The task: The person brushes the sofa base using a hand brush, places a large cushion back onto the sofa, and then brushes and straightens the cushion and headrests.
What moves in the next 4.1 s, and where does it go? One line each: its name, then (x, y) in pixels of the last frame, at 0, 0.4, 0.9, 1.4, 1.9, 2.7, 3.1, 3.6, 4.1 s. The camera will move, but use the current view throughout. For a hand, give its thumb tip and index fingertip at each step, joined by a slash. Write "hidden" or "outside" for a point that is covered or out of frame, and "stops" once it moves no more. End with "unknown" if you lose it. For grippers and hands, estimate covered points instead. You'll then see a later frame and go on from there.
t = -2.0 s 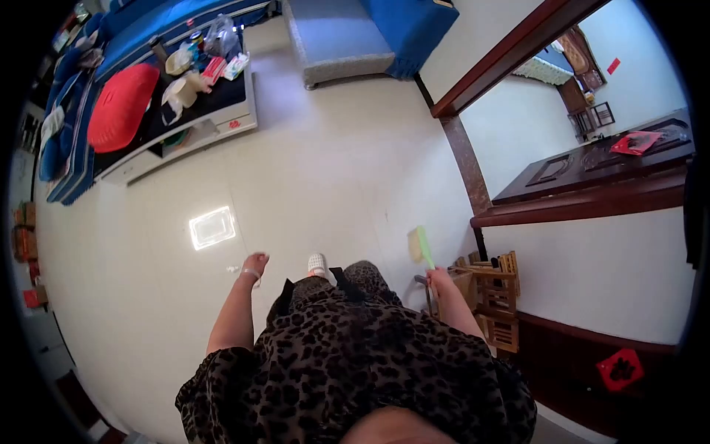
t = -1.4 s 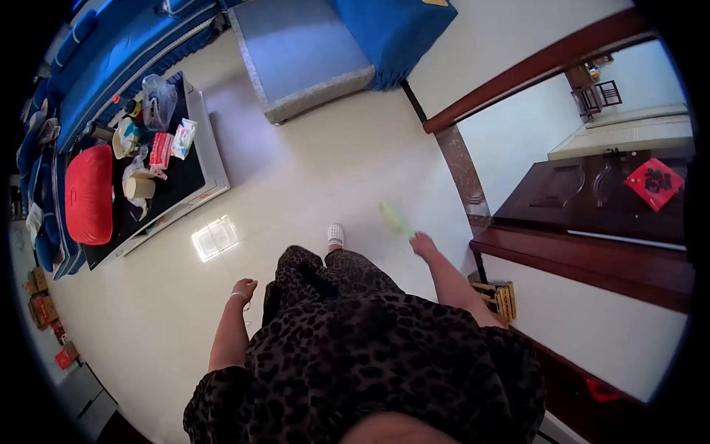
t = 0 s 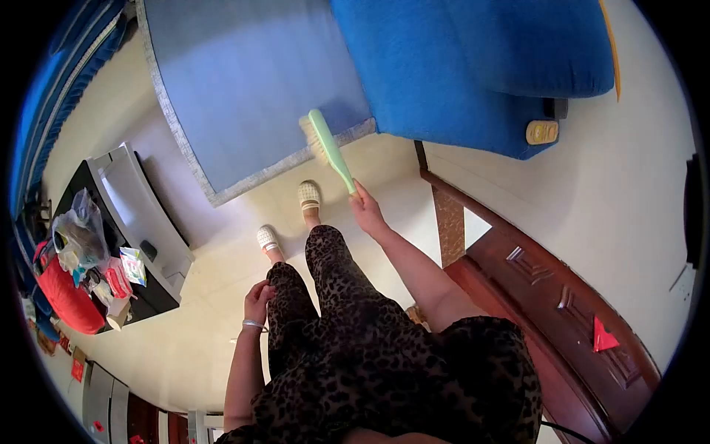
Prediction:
light green hand brush: (328, 145) (349, 107) (343, 76) (247, 113) (219, 168) (172, 116) (193, 212) outside (360, 176)
left hand: (267, 287)/(268, 281) (272, 274)/(274, 270) (272, 264)/(275, 260) (242, 259)/(247, 257) unknown
right hand: (355, 194)/(359, 178) (344, 158)/(343, 156) (347, 124)/(342, 135) (276, 159)/(278, 170) (259, 185)/(269, 188) (195, 145)/(206, 157) (227, 218)/(238, 212) (257, 4)/outside (339, 223)/(346, 222)

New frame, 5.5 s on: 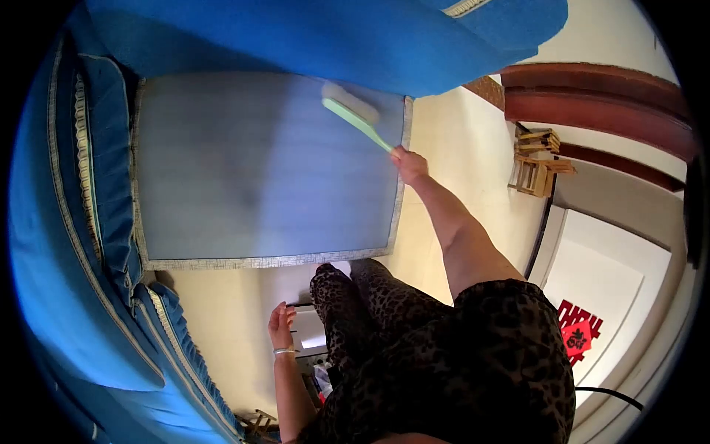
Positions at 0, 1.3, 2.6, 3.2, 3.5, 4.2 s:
light green hand brush: (356, 119) (378, 190) (197, 106) (201, 94) (139, 98) (160, 98)
left hand: (282, 308)/(284, 304) (379, 246)/(373, 241) (210, 279)/(215, 274) (196, 274)/(203, 270) (201, 272)/(206, 269) (42, 298)/(44, 317)
right hand: (394, 159)/(399, 155) (413, 229)/(413, 229) (205, 164)/(212, 164) (234, 129)/(234, 113) (172, 125)/(169, 110) (204, 125)/(198, 110)

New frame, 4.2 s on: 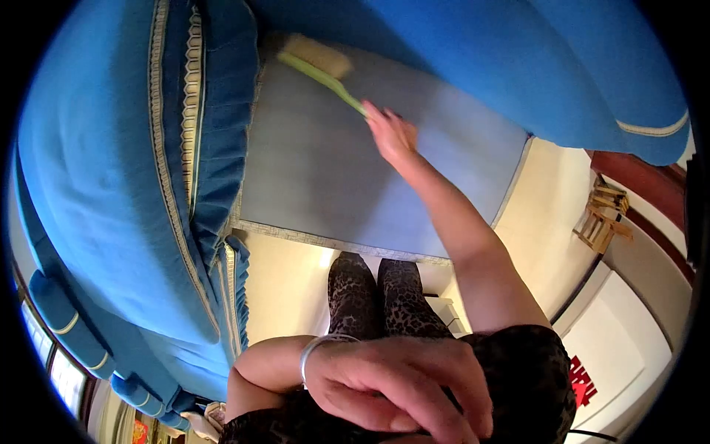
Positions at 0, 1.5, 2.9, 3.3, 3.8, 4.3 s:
light green hand brush: (321, 72) (501, 157) (483, 125) (446, 118) (536, 163) (533, 174)
left hand: (406, 427)/(446, 439) (364, 205)/(354, 187) (348, 201)/(325, 175) (352, 203)/(329, 174) (350, 204)/(325, 174) (347, 204)/(323, 174)
right hand: (372, 121)/(367, 102) (505, 212)/(509, 199) (504, 176)/(508, 162) (476, 174)/(476, 157) (543, 203)/(546, 194) (533, 217)/(538, 207)

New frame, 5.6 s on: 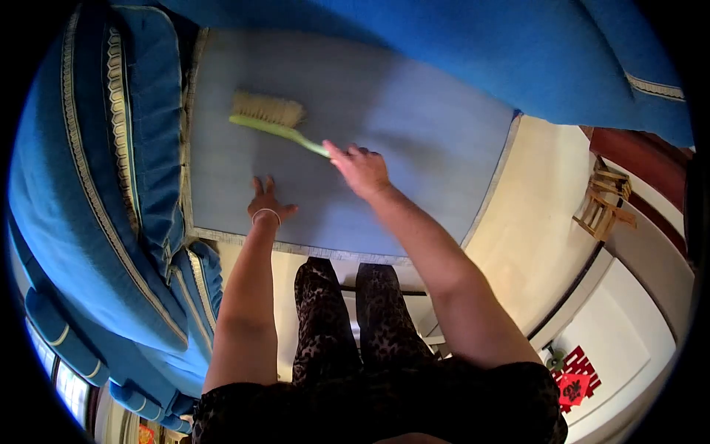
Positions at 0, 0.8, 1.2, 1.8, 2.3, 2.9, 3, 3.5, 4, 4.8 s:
light green hand brush: (275, 123) (496, 182) (377, 134) (270, 203) (215, 183) (224, 278) (209, 270) (347, 254) (323, 245) (358, 200)
left hand: (295, 210)/(266, 176) (291, 209)/(266, 175) (291, 208)/(266, 175) (264, 243)/(249, 231) (277, 273)/(271, 267) (286, 284)/(281, 279) (289, 285)/(285, 280) (290, 296)/(286, 290) (289, 293)/(286, 287) (268, 279)/(265, 272)
right hand: (337, 163)/(328, 143) (488, 239)/(496, 228) (409, 198)/(410, 180) (325, 242)/(323, 243) (250, 222)/(253, 231) (259, 283)/(266, 273) (250, 279)/(256, 272) (399, 276)/(404, 265) (378, 293)/(381, 284) (385, 272)/(389, 268)

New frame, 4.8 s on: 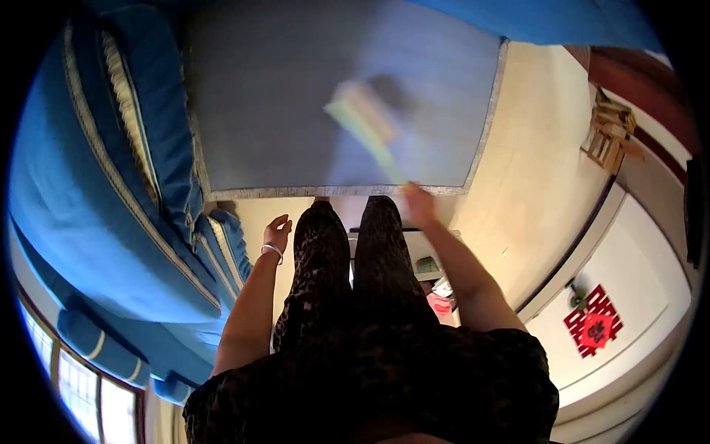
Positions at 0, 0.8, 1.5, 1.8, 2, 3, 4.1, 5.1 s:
light green hand brush: (365, 130) (445, 107) (497, 85) (542, 109) (505, 87) (491, 213) (485, 177) (490, 161)
left hand: (290, 222)/(286, 217) (333, 162)/(330, 156) (387, 128)/(381, 101) (392, 136)/(381, 105) (390, 137)/(377, 105) (392, 132)/(380, 101) (472, 170)/(496, 143) (482, 140)/(501, 106)
right hand: (401, 195)/(404, 192) (454, 166)/(454, 165) (503, 136)/(503, 140) (526, 139)/(516, 141) (491, 119)/(480, 126) (475, 238)/(462, 242) (482, 200)/(472, 209) (491, 177)/(482, 181)

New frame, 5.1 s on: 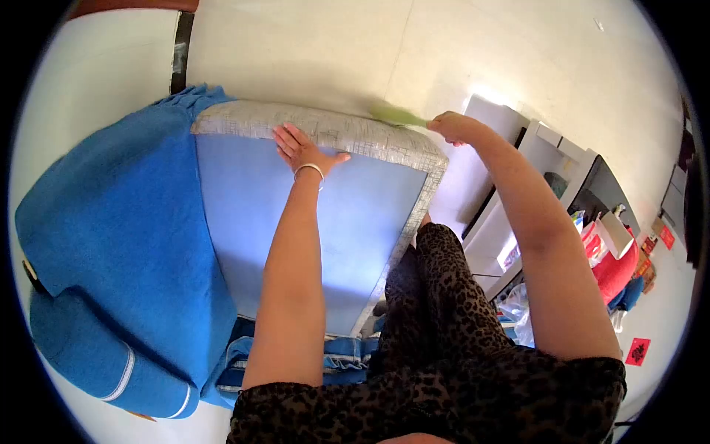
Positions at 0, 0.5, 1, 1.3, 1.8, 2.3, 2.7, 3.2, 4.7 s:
light green hand brush: (397, 115) (273, 93) (216, 72) (165, 91) (188, 81) (246, 76) (297, 105) (461, 152) (450, 209)
left hand: (345, 155)/(286, 126) (322, 133)/(256, 114) (321, 136)/(254, 114) (319, 138)/(255, 116) unknown
right hand: (423, 124)/(433, 132) (309, 103)/(313, 103) (251, 77)/(255, 82) (204, 89)/(214, 91) (213, 91)/(219, 92) (263, 86)/(272, 90) (349, 112)/(352, 118) (482, 179)/(486, 177) (449, 233)/(442, 233)

